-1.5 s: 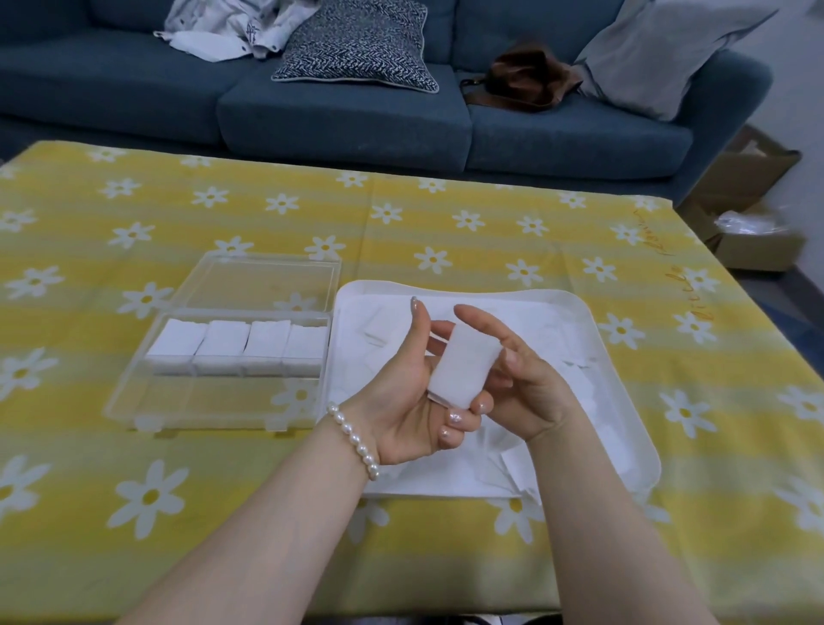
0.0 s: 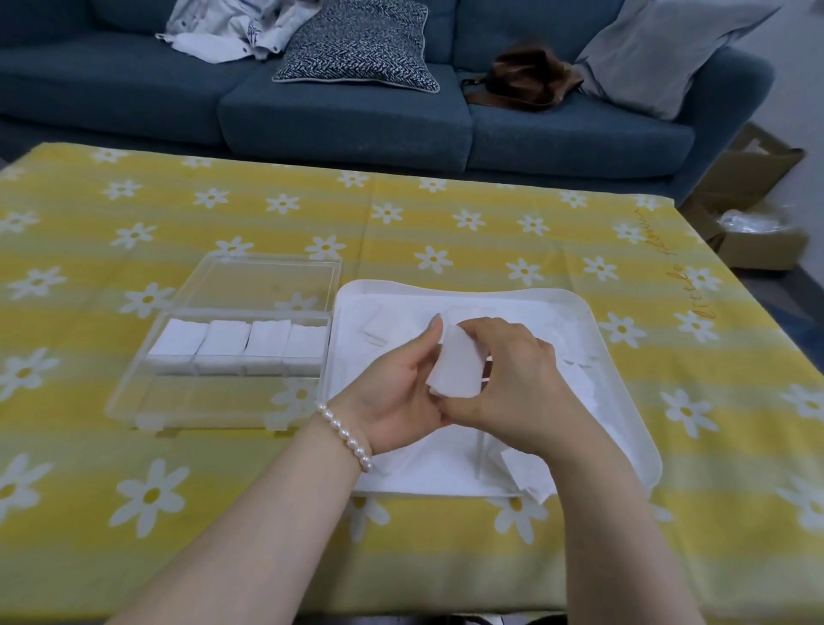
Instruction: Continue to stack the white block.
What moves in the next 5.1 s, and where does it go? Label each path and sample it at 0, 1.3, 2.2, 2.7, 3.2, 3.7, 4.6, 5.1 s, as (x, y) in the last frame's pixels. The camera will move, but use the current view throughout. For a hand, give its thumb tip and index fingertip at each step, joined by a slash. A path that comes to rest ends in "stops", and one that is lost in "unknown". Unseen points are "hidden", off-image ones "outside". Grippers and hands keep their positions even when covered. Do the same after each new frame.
stack of white cotton pads: (457, 362) (419, 334) (420, 334) (418, 339) (420, 344) (404, 334) (416, 344) (413, 337)
left hand: (445, 317)/(500, 343) (379, 299)/(427, 294) (397, 301)/(425, 285) (393, 295)/(429, 284) (407, 314)/(437, 310) (383, 297)/(426, 291) (408, 296)/(428, 312) (399, 287)/(414, 295)
right hand: (429, 397)/(445, 330) (394, 352)/(443, 323) (391, 352)/(430, 329) (387, 355)/(430, 327) (398, 362)/(431, 329) (401, 374)/(430, 338) (400, 362)/(427, 328) (421, 373)/(420, 368)

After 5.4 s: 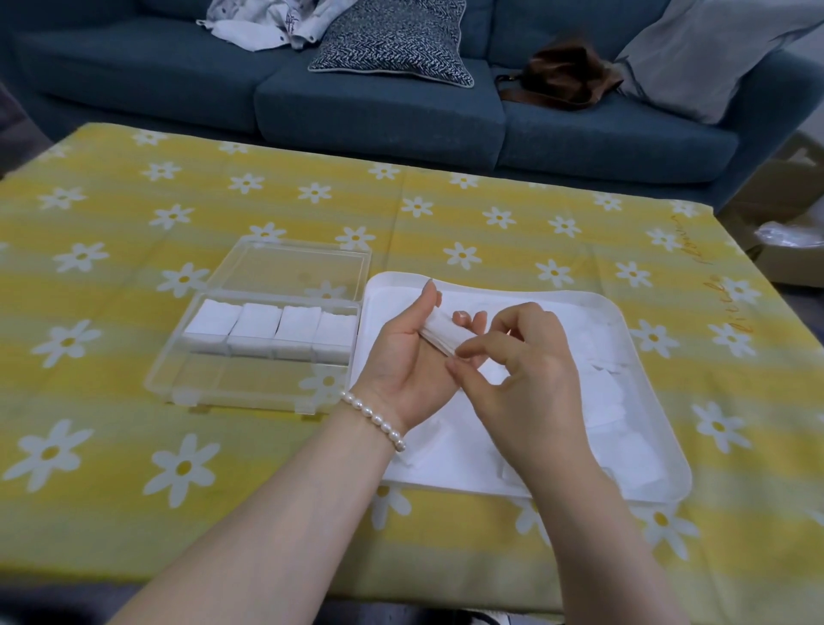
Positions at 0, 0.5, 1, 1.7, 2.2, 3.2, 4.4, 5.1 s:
stack of white cotton pads: (447, 334) (443, 329) (444, 331) (447, 346) (454, 351) (469, 383) (473, 391) (474, 392)
left hand: (441, 281)/(445, 299) (469, 314)/(456, 302) (457, 296)/(451, 296) (414, 270)/(493, 309) (424, 274)/(497, 326) (461, 287)/(529, 353) (458, 290)/(542, 366) (472, 299)/(533, 365)
right hand: (457, 363)/(461, 352) (474, 348)/(471, 350) (485, 343)/(480, 342) (495, 337)/(493, 347) (471, 357)/(486, 327) (439, 413)/(444, 331) (463, 422)/(457, 351) (463, 415)/(466, 357)

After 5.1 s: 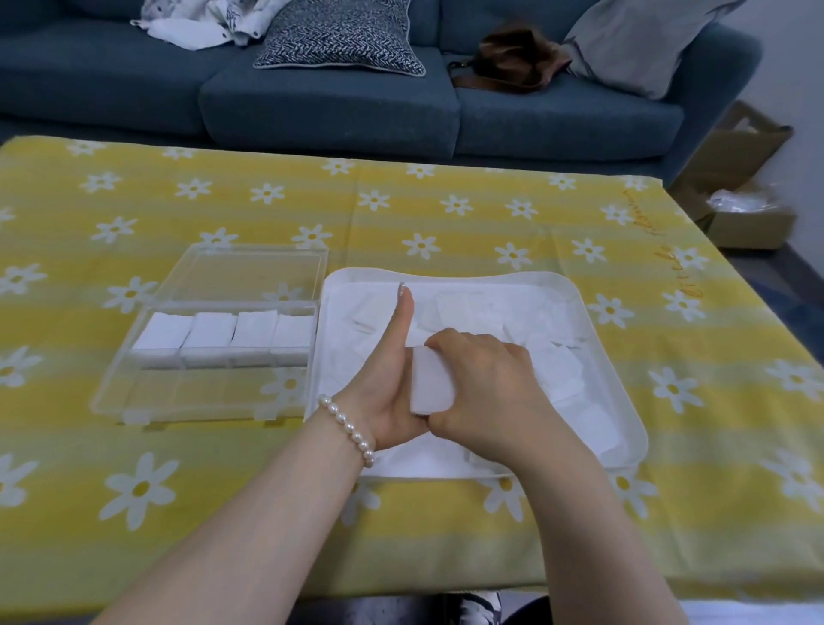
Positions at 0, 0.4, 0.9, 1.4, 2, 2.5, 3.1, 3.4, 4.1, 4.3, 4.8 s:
stack of white cotton pads: (431, 380) (445, 393) (437, 394) (427, 376) (403, 343) (408, 338) (425, 370) (425, 374) (429, 371) (431, 370) (431, 361)
white cotton pad: hidden (550, 363) (547, 362) (541, 334) (432, 344) hidden hidden hidden hidden hidden hidden
left hand: (419, 288)/(488, 348) (471, 367)/(477, 365) (453, 385)/(466, 371) (443, 348)/(450, 348) (357, 275)/(425, 298) (353, 274)/(429, 296) (417, 283)/(485, 332) (448, 322)/(483, 338) (424, 287)/(472, 352) (398, 278)/(479, 345) (414, 289)/(472, 331)
right hand: (422, 404)/(421, 346) (573, 345)/(571, 342) (537, 370)/(552, 351) (548, 307)/(550, 307) (435, 328)/(434, 324) (429, 315)/(434, 327) (410, 402)/(412, 330) (413, 403)/(412, 332) (410, 421)/(418, 325) (413, 414)/(423, 309) (406, 406)/(416, 316)

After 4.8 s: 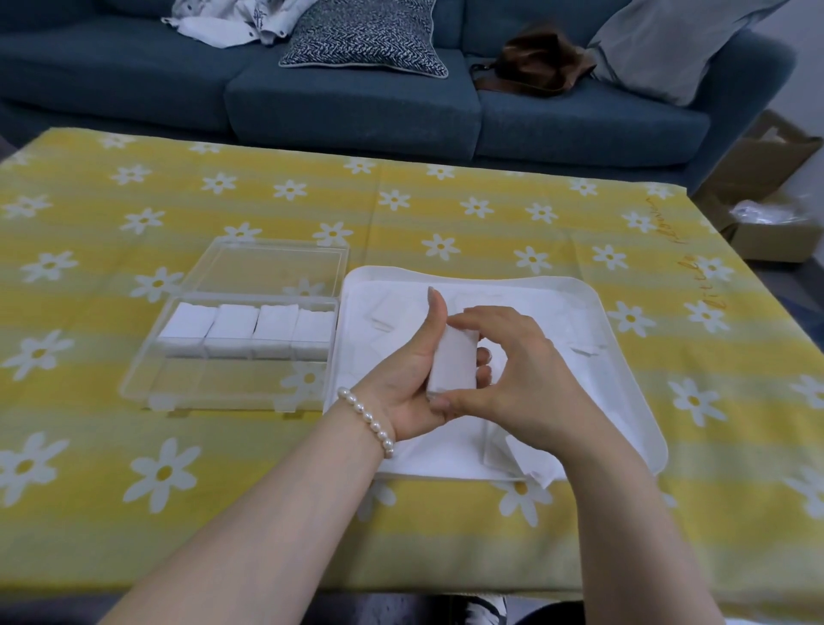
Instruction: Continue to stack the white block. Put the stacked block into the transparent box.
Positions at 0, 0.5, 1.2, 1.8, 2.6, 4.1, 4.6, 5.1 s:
stack of white cotton pads: (453, 361) (454, 367) (450, 369) (453, 385) (459, 373) (452, 336) (368, 339) (192, 344)
left hand: (440, 289)/(494, 333) (455, 297)/(500, 338) (438, 283)/(496, 355) (427, 288)/(507, 343) (473, 389)/(507, 360) (443, 361)/(463, 338) (368, 320)/(377, 323) (178, 349)/(170, 340)
right hand: (427, 404)/(440, 316) (427, 413)/(439, 312) (433, 412)/(455, 298) (441, 369)/(441, 338) (441, 403)/(440, 334) (459, 326)/(474, 336) (379, 322)/(398, 324) (198, 348)/(220, 347)

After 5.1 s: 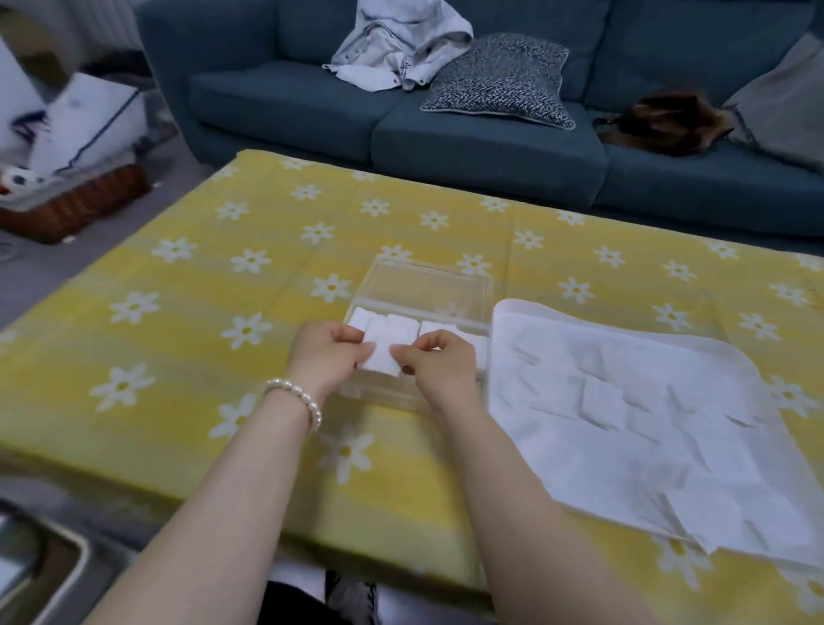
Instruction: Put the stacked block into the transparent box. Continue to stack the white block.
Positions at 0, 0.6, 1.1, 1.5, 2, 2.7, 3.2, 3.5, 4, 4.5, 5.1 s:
stack of white cotton pads: (385, 345) (353, 360) stops
stack of white cotton pads: (603, 403) (603, 403) (603, 403) (603, 403) (603, 403) (590, 404) (641, 382) (609, 391) (619, 405) (556, 366) (550, 359)
white cotton pad: (644, 424) (644, 424) (644, 424) (644, 424) (644, 424) hidden hidden hidden hidden hidden (598, 405)
left hand: (371, 347)/(366, 338) (337, 350)/(325, 336) (319, 354)/(324, 333) (462, 369)/(477, 364) (601, 439)/(595, 417) (570, 376)/(576, 370) (623, 340)/(637, 381) (624, 355)/(657, 371) (638, 337)/(674, 384) (581, 353)/(583, 342) (565, 326)/(586, 342)
right hand: (390, 349)/(413, 352) (363, 363)/(373, 360) (357, 358)/(366, 372) (531, 392)/(526, 383) (697, 457)/(695, 450) (588, 411)/(612, 398) (642, 378)/(639, 371) (618, 377)/(621, 371) (610, 423)/(605, 360) (582, 414)/(614, 402) (622, 390)/(628, 384)

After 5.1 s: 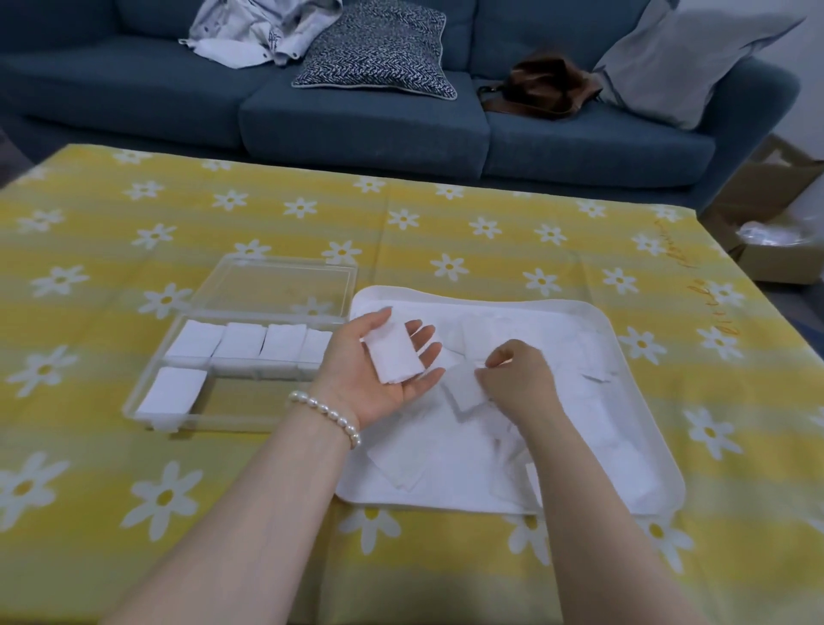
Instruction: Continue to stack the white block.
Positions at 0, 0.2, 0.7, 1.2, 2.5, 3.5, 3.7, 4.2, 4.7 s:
stack of white cotton pads: (393, 350) (408, 354) (422, 356) (422, 354) (388, 356) (461, 401) (457, 400) (459, 390) (456, 379)
white cotton pad: (465, 385) (481, 320) (427, 347) hidden hidden hidden hidden hidden hidden
white cotton pad: hidden hidden hidden hidden (472, 337) (468, 392) (462, 393) hidden hidden
left hand: (403, 313)/(427, 327) (385, 292)/(446, 328) (386, 289)/(473, 332) (436, 324)/(462, 333) (409, 334)/(415, 336) (454, 327)/(506, 405) (448, 323)/(497, 398) (447, 319)/(504, 385) (444, 310)/(503, 364)
right hand: (482, 368)/(487, 360) (503, 310)/(519, 309) (450, 333)/(454, 339) (450, 335)/(453, 336) (484, 341)/(501, 361) (469, 365)/(462, 368) (465, 367)/(461, 365) (464, 340)/(465, 340) (433, 417)/(444, 336)

